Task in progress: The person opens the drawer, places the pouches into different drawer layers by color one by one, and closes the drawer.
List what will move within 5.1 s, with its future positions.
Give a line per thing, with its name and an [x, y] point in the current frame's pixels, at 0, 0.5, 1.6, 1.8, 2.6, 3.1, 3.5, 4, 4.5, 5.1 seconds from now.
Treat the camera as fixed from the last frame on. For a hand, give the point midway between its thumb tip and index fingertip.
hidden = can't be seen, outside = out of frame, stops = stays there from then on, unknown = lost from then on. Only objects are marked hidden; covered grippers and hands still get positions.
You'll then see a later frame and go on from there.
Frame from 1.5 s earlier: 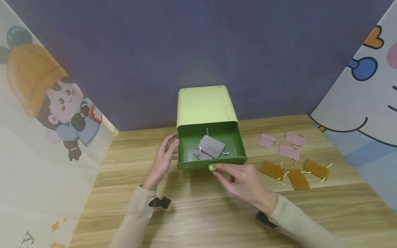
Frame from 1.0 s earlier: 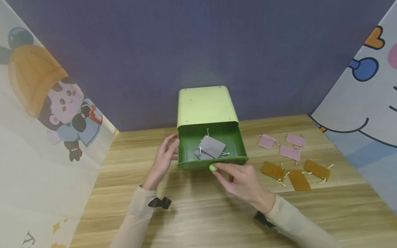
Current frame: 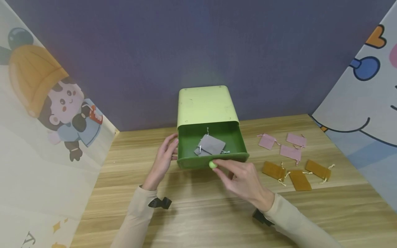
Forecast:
green drawer with round knob: [212, 152] [212, 151] [211, 147] [211, 147] [211, 145] [211, 144] [211, 141] [210, 138] [210, 136] [209, 133]
right hand: [215, 168] [215, 165] [215, 159] [215, 159] [215, 156] [214, 154] [213, 152] [213, 147] [212, 144] [211, 139]

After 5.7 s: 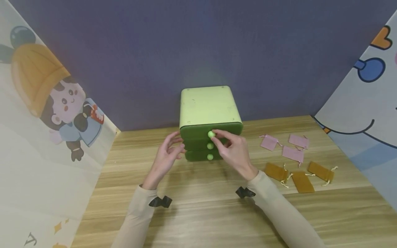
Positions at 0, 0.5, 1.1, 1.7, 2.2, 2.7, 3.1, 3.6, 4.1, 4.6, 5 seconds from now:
right hand: [213, 136] [214, 135] [213, 143] [212, 148] [212, 148] [212, 150] [212, 150] [213, 148] [213, 151] [213, 155] [213, 157]

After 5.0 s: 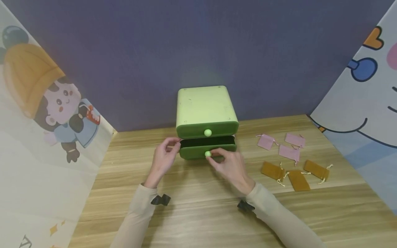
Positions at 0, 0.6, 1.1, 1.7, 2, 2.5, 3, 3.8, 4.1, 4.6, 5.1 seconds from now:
green drawer with round knob: [208, 149] [208, 150] [208, 152] [209, 154] [209, 155] [209, 157] [210, 159] stops
right hand: [210, 157] [210, 160] [211, 163] [212, 167] [212, 170] [213, 176] [214, 179] [216, 183] [218, 182] [229, 167] [243, 156]

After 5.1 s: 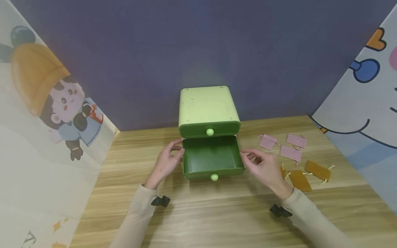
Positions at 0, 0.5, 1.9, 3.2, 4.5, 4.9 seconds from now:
pink drawstring pouch: [267, 142] [267, 142] [266, 142] [265, 141] [259, 142] [256, 144]
right hand: [244, 155] [254, 148] [269, 148] [268, 145] [264, 146] [264, 147]

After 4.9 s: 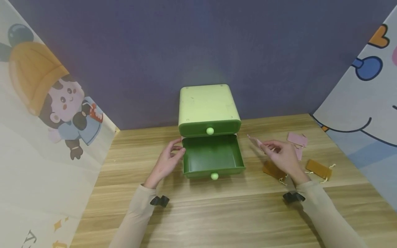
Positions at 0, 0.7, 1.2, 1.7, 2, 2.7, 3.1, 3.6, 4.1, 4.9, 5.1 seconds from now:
pink drawstring pouch: [257, 143] [256, 144] [254, 144] [251, 146] [249, 148] [245, 150] [237, 151] [229, 152] [224, 151] [221, 152] [218, 155]
right hand: [264, 146] [265, 148] [264, 147] [262, 150] [261, 152] [255, 155] [250, 155] [238, 155] [231, 153] stops

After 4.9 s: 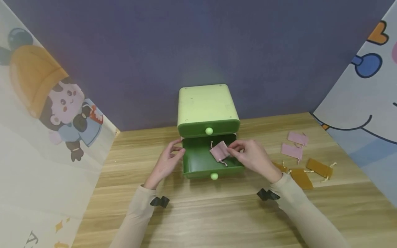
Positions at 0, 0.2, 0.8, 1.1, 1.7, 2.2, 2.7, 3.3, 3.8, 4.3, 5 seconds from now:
right hand: [231, 152] [230, 152] [238, 149] [244, 148] [254, 150] [259, 153] [267, 150] [277, 149] [287, 148] [295, 149] [292, 150]

